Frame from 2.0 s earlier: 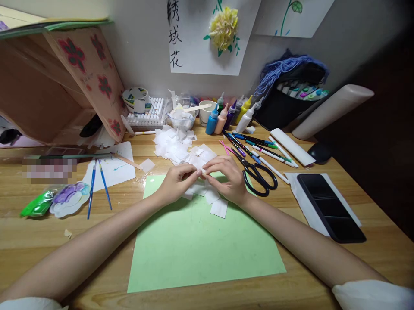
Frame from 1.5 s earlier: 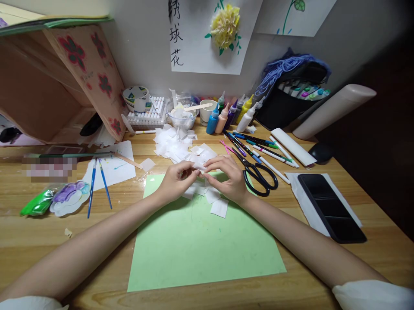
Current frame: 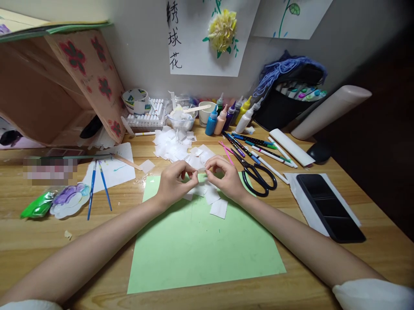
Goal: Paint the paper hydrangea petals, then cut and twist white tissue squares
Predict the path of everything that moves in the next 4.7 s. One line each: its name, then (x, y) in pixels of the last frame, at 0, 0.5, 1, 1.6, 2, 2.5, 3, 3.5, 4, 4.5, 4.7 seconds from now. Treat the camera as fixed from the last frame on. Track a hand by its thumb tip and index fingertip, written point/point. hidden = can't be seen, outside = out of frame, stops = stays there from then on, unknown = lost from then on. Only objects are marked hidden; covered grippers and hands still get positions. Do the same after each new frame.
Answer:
white tissue square: (201, 171) (205, 162) (208, 155) hidden hidden hidden hidden hidden hidden hidden hidden
white tissue square: (201, 190) (201, 190) (201, 190) (201, 190) (198, 191) (200, 174) (203, 171) (204, 169) (199, 173) (205, 158) (208, 154)
left hand: (196, 173)/(193, 177) (188, 166)/(184, 169) (173, 155)/(173, 151) (183, 160)/(188, 163) (180, 157)/(183, 166) (180, 158)/(183, 166) (203, 175)/(200, 176) (200, 173)/(200, 176) (198, 172)/(198, 175) (190, 167)/(190, 171) (184, 160)/(183, 165)
right hand: (207, 171)/(207, 172) (212, 164)/(213, 165) (216, 158)/(214, 157) (216, 158)/(209, 162) (200, 185)/(199, 182) (204, 173)/(205, 174) (205, 169)/(207, 170) (206, 166)/(208, 168) (201, 175)/(203, 171) (211, 158)/(212, 161) (214, 154)/(215, 156)

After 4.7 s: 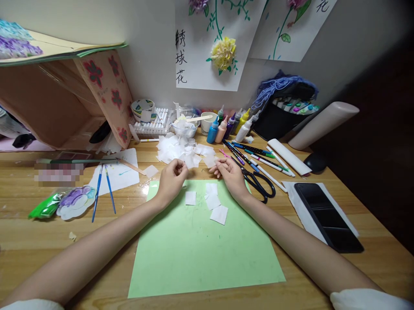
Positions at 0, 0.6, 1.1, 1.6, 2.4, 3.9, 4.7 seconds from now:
layered white tissue square: (212, 189) (211, 190) (210, 179) (204, 180) stops
left hand: (187, 166)/(186, 171) (178, 165)/(178, 157) (196, 176)/(196, 179) (201, 181)/(198, 183) (198, 179)/(195, 182) (201, 181)/(199, 184) (200, 181)/(197, 185)
right hand: (215, 161)/(216, 163) (215, 191)/(212, 186) (210, 177)/(212, 178) (203, 181)/(207, 181) (204, 179)/(206, 181) stops

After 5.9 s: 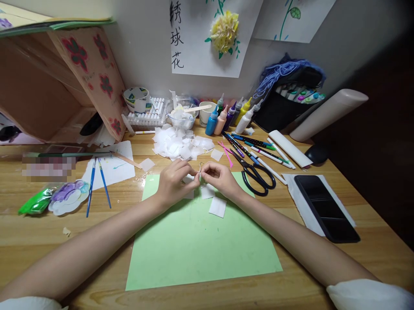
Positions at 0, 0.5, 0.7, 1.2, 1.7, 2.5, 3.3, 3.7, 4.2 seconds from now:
left hand: (198, 174)/(194, 178) (200, 175)/(200, 174) (198, 173)/(198, 175) (194, 170)/(192, 175) (179, 156)/(180, 161) (201, 173)/(200, 174) stops
right hand: (200, 174)/(202, 176) (200, 172)/(204, 174) (200, 172)/(205, 174) (201, 173)/(206, 174) (206, 171)/(211, 173) (203, 169)/(205, 173) stops

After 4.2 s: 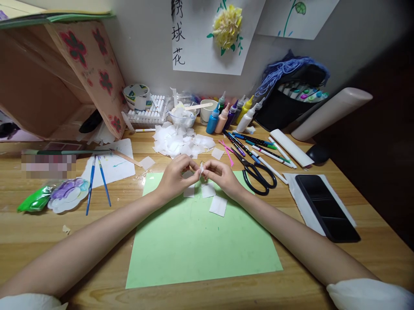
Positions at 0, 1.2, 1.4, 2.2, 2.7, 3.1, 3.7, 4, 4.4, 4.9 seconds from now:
layered white tissue square: (201, 169) (205, 164) (214, 156) (203, 164) (201, 164) (201, 165) (203, 168) stops
left hand: (200, 171)/(198, 173) (184, 155)/(182, 159) (187, 155)/(185, 158) (199, 171)/(199, 166) (196, 168)/(196, 167) (197, 169)/(196, 170) (201, 173)/(202, 173) (201, 172)/(201, 174) (199, 169)/(199, 172) (200, 168)/(199, 171)
right hand: (202, 171)/(203, 173) (211, 163)/(213, 166) (215, 156)/(218, 153) (203, 167)/(203, 172) (204, 167)/(204, 177) (203, 169)/(200, 173) (203, 171)/(204, 176) (203, 172)/(204, 177) (202, 173)/(203, 173) (204, 165)/(206, 168)

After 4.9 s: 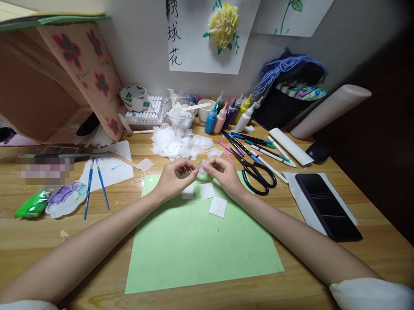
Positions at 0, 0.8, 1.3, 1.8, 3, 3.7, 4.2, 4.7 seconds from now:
right hand: (203, 166)/(205, 169) (204, 163)/(208, 172) (201, 168)/(203, 174) (204, 167)/(203, 178) (200, 174)/(196, 180) (202, 171)/(201, 174) stops

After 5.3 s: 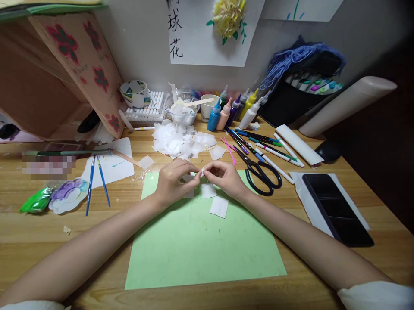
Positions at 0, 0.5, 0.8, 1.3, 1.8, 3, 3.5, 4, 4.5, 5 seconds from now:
white tissue square: hidden hidden hidden hidden hidden (186, 175) (196, 165) (202, 162) (198, 166) (200, 170)
left hand: (200, 174)/(201, 174) (201, 175)/(201, 174) (201, 175)/(201, 174) (200, 175)/(200, 175) (199, 174)/(198, 174) (174, 150)/(182, 142) unknown
right hand: (203, 172)/(202, 175) (203, 172)/(203, 175) (202, 173)/(203, 175) (202, 177)/(205, 179) (204, 173)/(208, 177) (192, 181)/(190, 179) (201, 167)/(200, 169) (206, 166)/(206, 167) (203, 171)/(199, 173) (202, 173)/(200, 174)

